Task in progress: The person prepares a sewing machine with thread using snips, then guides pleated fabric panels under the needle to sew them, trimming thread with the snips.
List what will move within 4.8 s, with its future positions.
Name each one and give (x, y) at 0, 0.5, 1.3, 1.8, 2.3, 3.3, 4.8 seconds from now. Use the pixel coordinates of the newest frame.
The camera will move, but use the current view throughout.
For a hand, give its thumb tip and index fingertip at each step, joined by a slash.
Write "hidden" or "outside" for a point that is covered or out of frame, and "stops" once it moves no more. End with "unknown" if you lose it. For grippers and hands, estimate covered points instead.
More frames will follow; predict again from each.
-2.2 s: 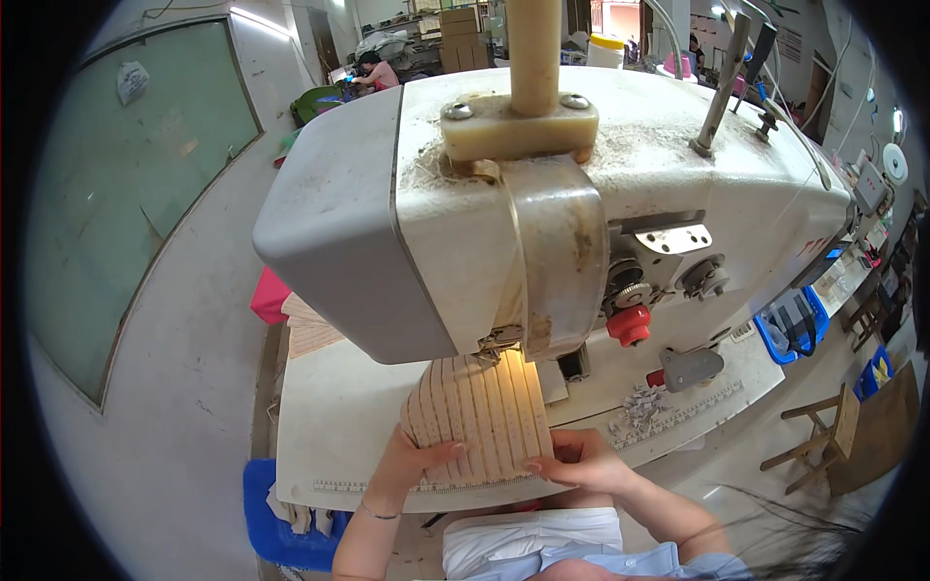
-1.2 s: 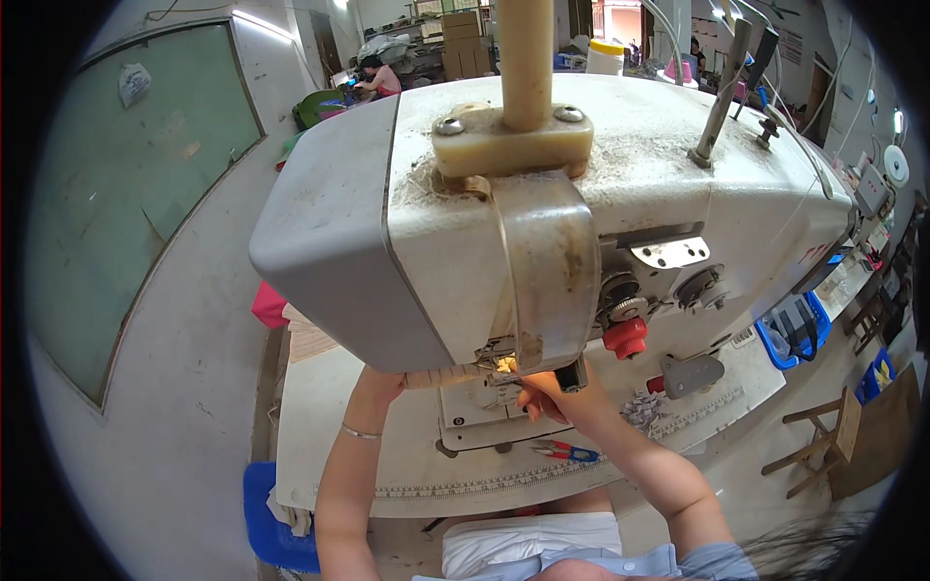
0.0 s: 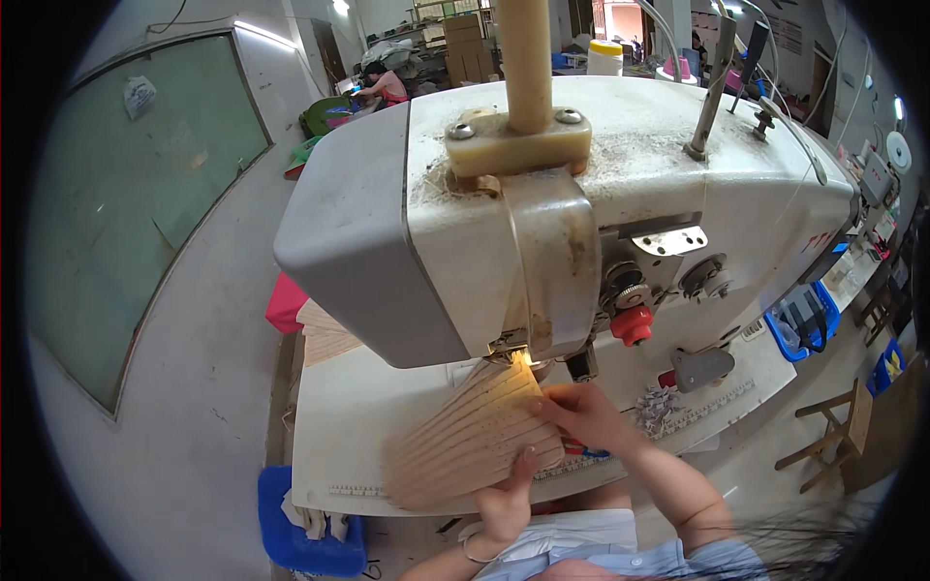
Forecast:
beige striped fabric panel: (472, 436) (486, 432) (534, 448) (556, 437) (559, 411) (540, 365) (435, 427)
left hand: (528, 454)/(505, 437) (501, 509)/(518, 500) (548, 524)/(546, 521) (547, 512)/(545, 509) (530, 491)/(534, 481) (499, 375)/(504, 390) (491, 427)/(500, 409)
right hand: (540, 397)/(537, 411) (534, 398)/(540, 411) (570, 421)/(581, 379) (602, 458)/(591, 428) (604, 410)/(602, 372) (587, 318)/(586, 318) (633, 438)/(634, 431)

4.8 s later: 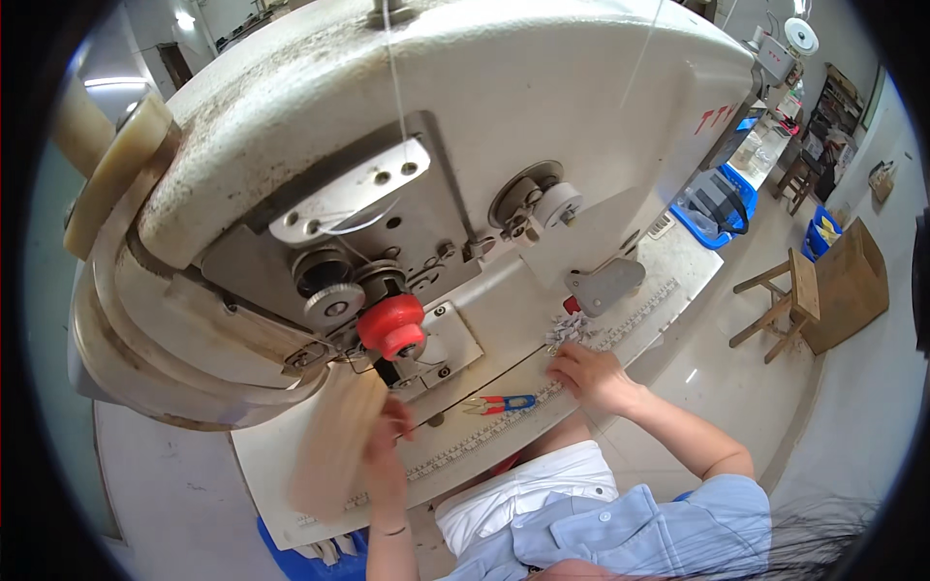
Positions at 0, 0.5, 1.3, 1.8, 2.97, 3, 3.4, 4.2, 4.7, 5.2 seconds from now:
beige striped fabric panel: (337, 439) (365, 428) (365, 428) (339, 440) (293, 423) (292, 425) (346, 420) (337, 412) (332, 402) (333, 401)
small white fabric tab: (559, 349) (494, 382) (468, 411) (454, 355) hidden hidden hidden hidden hidden hidden
left hand: (392, 420)/(396, 396) (477, 388)/(483, 379) (459, 426)/(454, 415) (386, 391)/(380, 371) (384, 369)/(364, 346) (380, 367)/(361, 343) (382, 362)/(369, 334) (368, 361)/(360, 331) (353, 345)/(330, 314) (359, 358)/(336, 316)
right hand: (557, 377)/(555, 369) (510, 387)/(506, 373) (482, 417)/(476, 408) (456, 351)/(449, 356) (409, 339)/(425, 349) (410, 338)/(427, 349) (410, 341)/(433, 353) (458, 336)/(437, 335) (452, 341)/(444, 328) (449, 333)/(449, 324)

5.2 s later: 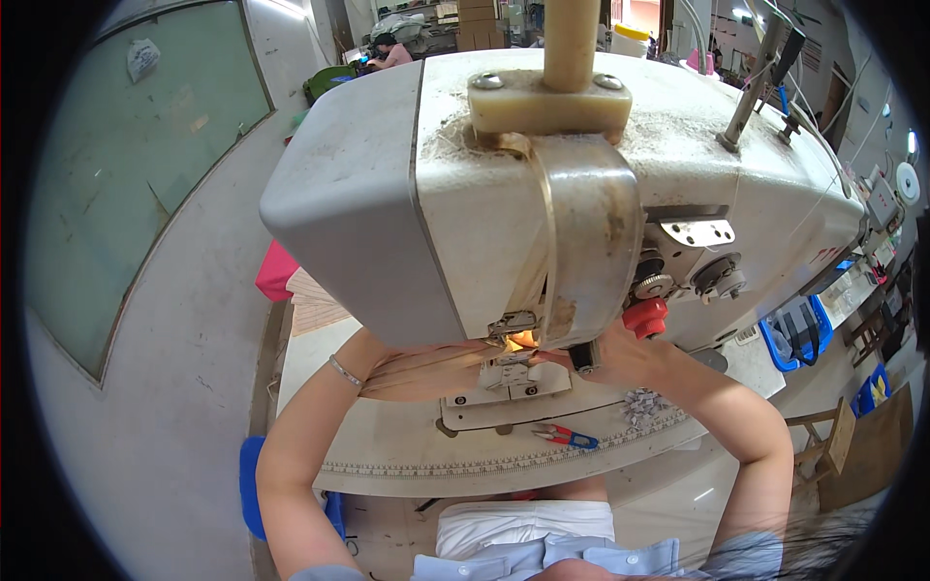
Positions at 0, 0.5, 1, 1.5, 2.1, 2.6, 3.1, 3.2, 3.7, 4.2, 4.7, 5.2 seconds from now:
beige striped fabric panel: (429, 373) (410, 413) (505, 444) (501, 445) (488, 431) (479, 407) (474, 383) (474, 379) (447, 357) (441, 381) (481, 420) (468, 424)
left hand: (484, 345)/(470, 302) (477, 365)/(471, 336) (501, 498)/(501, 490) (476, 505)/(496, 485) (472, 491)/(472, 448) (462, 434)/(459, 397) (453, 377)/(451, 345) (450, 364)/(447, 339) (415, 309)/(419, 303) (429, 379)/(431, 365) (474, 366)/(475, 357) (485, 359)/(483, 348)
right hand: (557, 357)/(559, 350) (569, 338)/(574, 348) (531, 445)/(523, 452) (531, 514)/(525, 513) (533, 486)/(535, 486) (528, 452)/(528, 457) (523, 397)/(525, 408) (525, 388)/(525, 397) (529, 368)/(523, 382) (578, 345)/(573, 340) (874, 269)/(873, 254) (858, 181)/(849, 186)

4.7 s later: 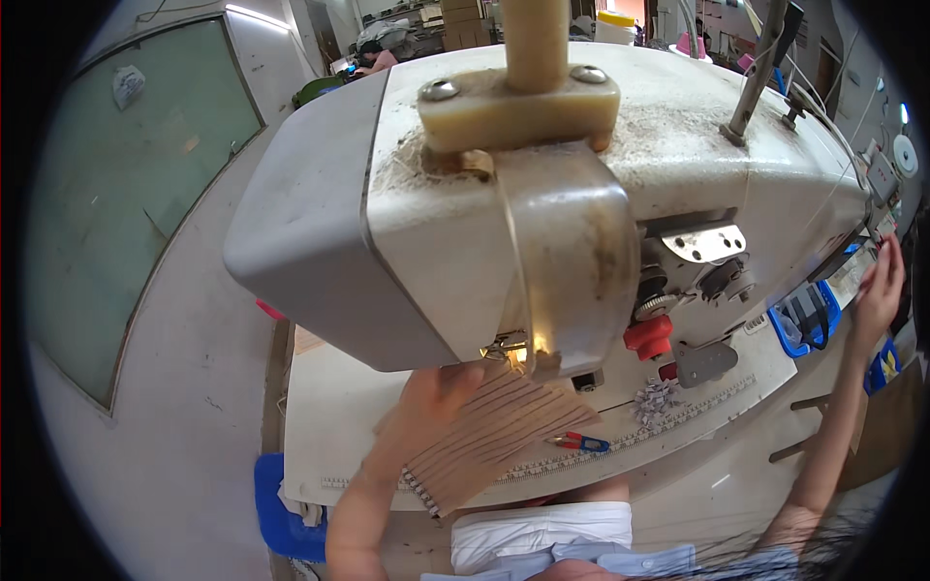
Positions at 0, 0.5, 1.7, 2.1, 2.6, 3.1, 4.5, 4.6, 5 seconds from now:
beige striped fabric panel: (487, 433) (475, 436) (486, 426) (487, 412) (535, 449) (560, 438) (554, 366) (555, 367) (541, 377)
left hand: (476, 379)/(477, 369) (487, 369)/(486, 357) (487, 363)/(491, 358) (492, 415)/(498, 407) (538, 499)/(539, 483) (534, 497)/(533, 486) (497, 379)/(504, 391) (494, 370)/(500, 387) (493, 364)/(498, 382)
right hand: (882, 250)/(879, 234) (858, 158)/(849, 163) (709, 344)/(703, 332) (574, 359)/(580, 329) (578, 446)/(565, 428) (605, 448)/(592, 424) (597, 320)/(599, 314) (597, 317)/(598, 314) (566, 386)/(567, 362)

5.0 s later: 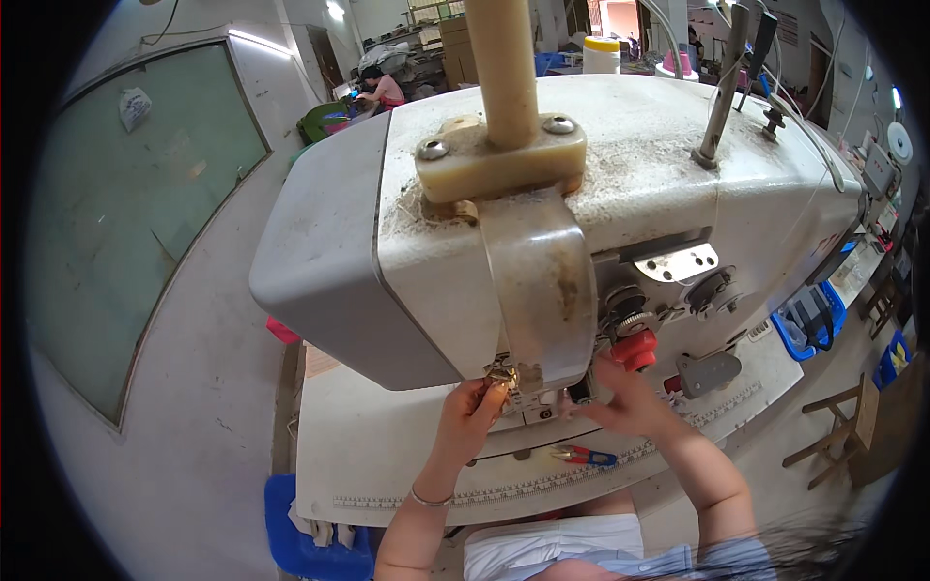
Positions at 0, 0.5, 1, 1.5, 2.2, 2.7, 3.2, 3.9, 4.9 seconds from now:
beige striped fabric panel: (545, 394) (494, 385) (369, 408) (448, 431) (448, 431) (426, 440) (422, 440) (422, 430) (400, 410)
small white fabric tab: hidden hidden (669, 418) (648, 419) (602, 432) hidden hidden hidden hidden
left hand: (499, 383)/(505, 400) (463, 355)/(473, 353) (388, 392)/(395, 373) (631, 436)/(635, 420) (594, 440)/(596, 425) (515, 390)/(503, 384) (517, 398)/(503, 386) (497, 405)/(512, 387) (478, 406)/(500, 384)
right hand: (571, 402)/(571, 378) (553, 400)/(552, 381) (670, 432)/(671, 420) (663, 433)/(664, 423) (612, 434)/(607, 426) (579, 382)/(580, 392) (560, 340)/(566, 343) (579, 334)/(575, 340) (575, 390)/(575, 382)

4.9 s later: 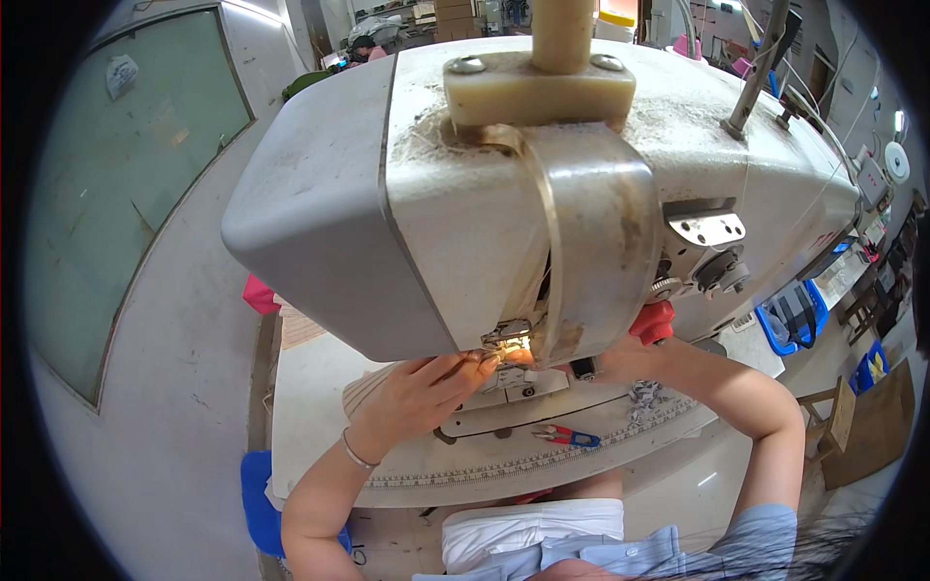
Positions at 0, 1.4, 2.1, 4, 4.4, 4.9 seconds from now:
beige striped fabric panel: (381, 385) (372, 378) (504, 448) (461, 394) (449, 367) (434, 358)
left hand: (463, 382)/(487, 360) (459, 364)/(462, 359) (534, 523)/(558, 490) (436, 377)/(428, 350) (404, 317)/(409, 308) (389, 298)/(400, 292)
right hand: (561, 369)/(561, 360) (557, 359)/(558, 339) (529, 419)/(534, 444) (518, 420)/(506, 432) (509, 376)/(499, 392) (536, 380)/(524, 392)

